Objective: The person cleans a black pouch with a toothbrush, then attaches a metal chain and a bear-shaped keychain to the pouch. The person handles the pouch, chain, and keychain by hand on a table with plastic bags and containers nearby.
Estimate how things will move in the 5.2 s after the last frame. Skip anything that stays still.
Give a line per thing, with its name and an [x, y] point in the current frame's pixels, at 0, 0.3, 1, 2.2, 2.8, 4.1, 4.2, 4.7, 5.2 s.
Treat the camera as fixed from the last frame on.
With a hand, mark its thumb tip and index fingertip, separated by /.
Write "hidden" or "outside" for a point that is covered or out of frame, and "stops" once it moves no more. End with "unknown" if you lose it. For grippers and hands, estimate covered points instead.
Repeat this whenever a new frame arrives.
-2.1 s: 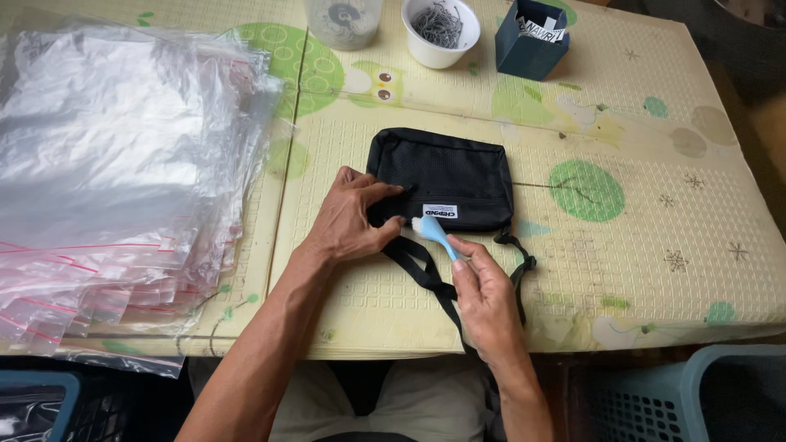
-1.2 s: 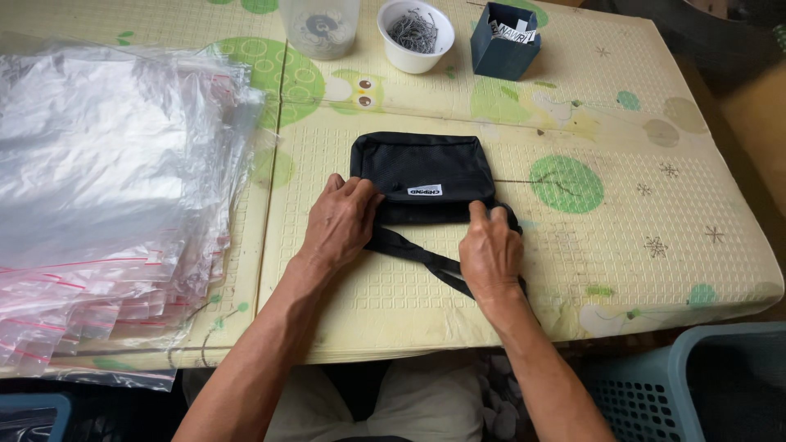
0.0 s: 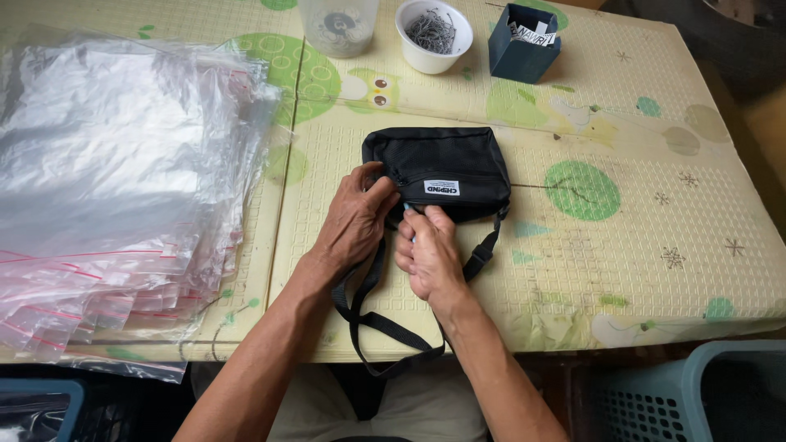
light blue brush: [410, 216] [431, 229] [411, 220] [515, 213] [499, 151] [395, 162] [411, 132] [404, 149] [389, 144]
left hand: [395, 192]/[394, 194] [388, 182]/[388, 175] [376, 172]/[374, 153] [402, 215]/[441, 196] [404, 219]/[441, 214] [403, 224]/[439, 214] stops
right hand: [406, 212]/[406, 206] [427, 214]/[434, 220] [411, 224]/[398, 210] [523, 241]/[515, 212] [510, 166]/[499, 148] [411, 166]/[393, 151] [428, 145]/[415, 129] [424, 156]/[407, 140] [406, 151]/[390, 133]

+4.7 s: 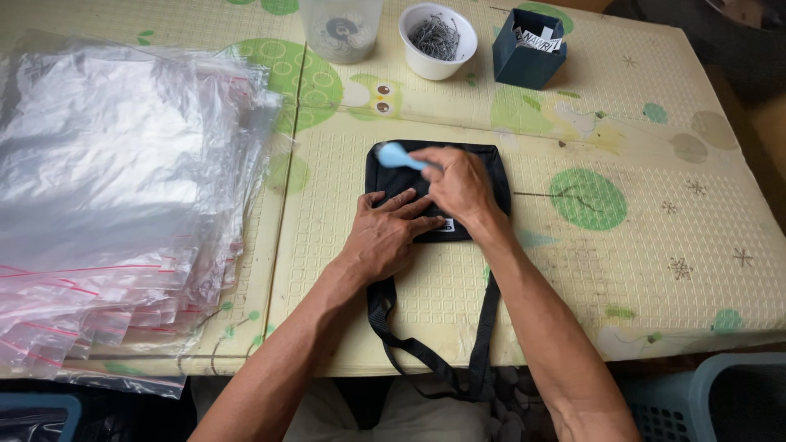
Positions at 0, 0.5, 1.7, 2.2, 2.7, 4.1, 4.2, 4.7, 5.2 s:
light blue brush: [407, 160] [391, 154] [522, 143] [493, 228] [537, 236] [590, 221] stops
left hand: [406, 233]/[441, 225] [405, 236]/[441, 223] [416, 229]/[397, 176] [431, 218]/[395, 179] [380, 180]/[398, 174] [408, 214]/[405, 212] [408, 214]/[404, 211] [402, 202]/[403, 201] [401, 216]/[404, 212]
right hand: [427, 166]/[410, 150] [408, 161]/[393, 143] [528, 167]/[524, 145] [511, 254]/[498, 231] [547, 272]/[542, 240] [400, 257]/[402, 246] [391, 249]/[399, 242] [387, 244]/[394, 247] [441, 251]/[447, 258]

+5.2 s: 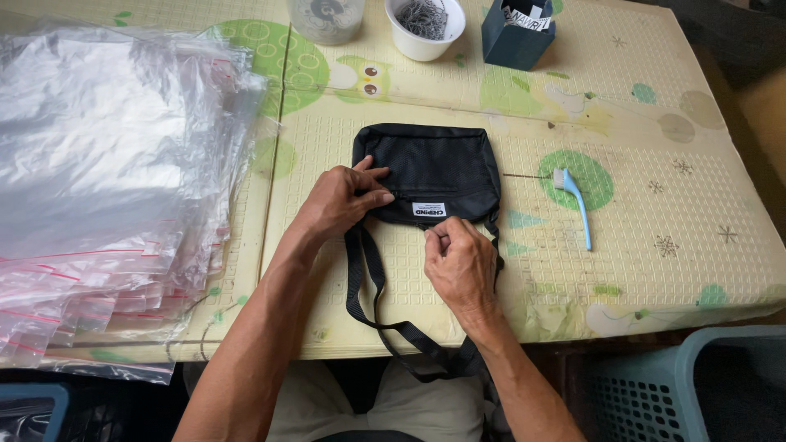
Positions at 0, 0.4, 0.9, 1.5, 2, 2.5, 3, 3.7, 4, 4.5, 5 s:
left hand: [390, 199]/[392, 194] [395, 199]/[396, 198] [412, 224]/[399, 194] [411, 219]/[398, 191] [430, 223]/[418, 201] [455, 199]/[445, 199] [454, 197]/[449, 196] [455, 194]/[448, 192] [455, 195]/[449, 195] stops
right hand: [430, 233]/[437, 239] [441, 240]/[449, 237] [446, 311]/[461, 280] [412, 429]/[419, 407] [497, 284]/[513, 273] [476, 244]/[481, 232] [473, 207]/[498, 210] [474, 194]/[501, 192] [476, 198]/[496, 191] [485, 194]/[498, 188] [475, 195]/[491, 191]

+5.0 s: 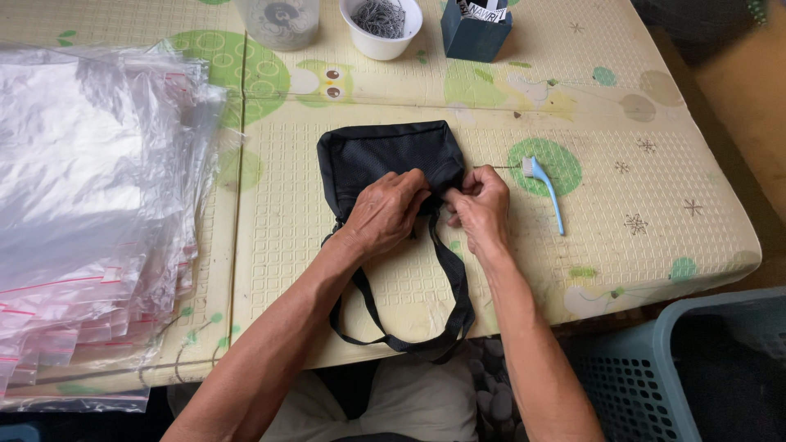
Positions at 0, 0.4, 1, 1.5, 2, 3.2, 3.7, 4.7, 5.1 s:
left hand: [426, 193]/[419, 196] [422, 193]/[418, 192] [427, 197]/[423, 197] [434, 202]/[428, 201] [435, 207]/[435, 199] [436, 198]/[430, 197] [439, 203]/[434, 201] [442, 187]/[440, 189] [450, 201]/[445, 200]
right hand: [446, 189]/[461, 185] [458, 184]/[470, 178] [448, 208]/[450, 205] [456, 185]/[474, 170] [459, 184]/[472, 176] [450, 177]/[476, 183] [456, 195]/[467, 191] [425, 222]/[453, 205] [466, 192]/[485, 180]

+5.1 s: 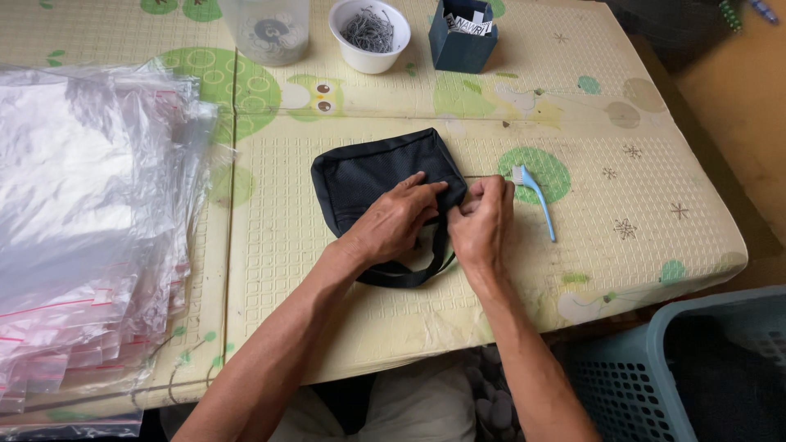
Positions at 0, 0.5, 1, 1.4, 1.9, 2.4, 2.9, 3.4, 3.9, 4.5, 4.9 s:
left hand: [442, 213]/[438, 212] [438, 217]/[436, 206] [434, 200]/[439, 184] [425, 221]/[428, 211] [426, 219]/[428, 211] [426, 215]/[428, 206] [425, 213]/[427, 206] [427, 208]/[431, 206] [424, 208]/[428, 207] [428, 214]/[427, 210] [431, 221]/[427, 217]
right hand: [458, 203]/[476, 191] [456, 176]/[458, 176] [428, 226]/[450, 218] [457, 209]/[474, 191] [449, 185]/[461, 181] [447, 224]/[465, 213] [430, 219]/[443, 220] [428, 220]/[441, 220] [437, 220]/[445, 216] [448, 216]/[448, 218] [451, 198]/[456, 176]

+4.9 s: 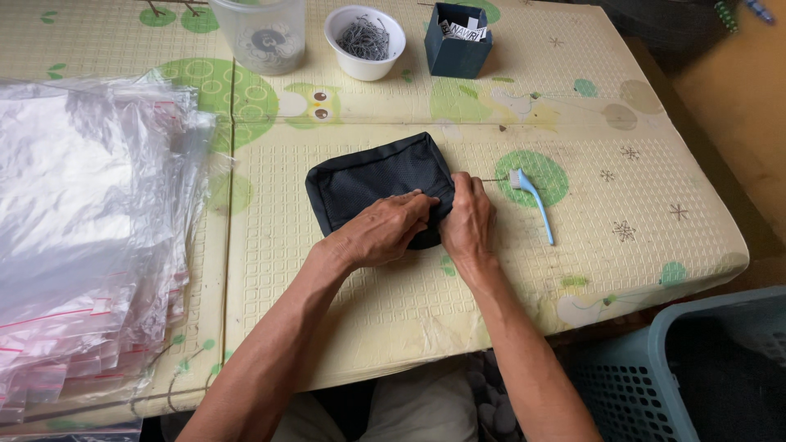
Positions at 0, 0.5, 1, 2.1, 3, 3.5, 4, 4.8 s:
left hand: [429, 226]/[426, 222] [409, 217]/[420, 209] [406, 221]/[422, 209] [410, 223]/[423, 207] [411, 222]/[424, 207] [409, 224]/[424, 206] [411, 231]/[423, 207] [408, 230]/[425, 207]
right hand: [450, 204]/[455, 181] [449, 212]/[454, 192] [444, 236]/[462, 219] [455, 227]/[462, 219] [451, 227]/[463, 218] [454, 224]/[457, 225] [456, 221]/[471, 195] [407, 245]/[415, 236]

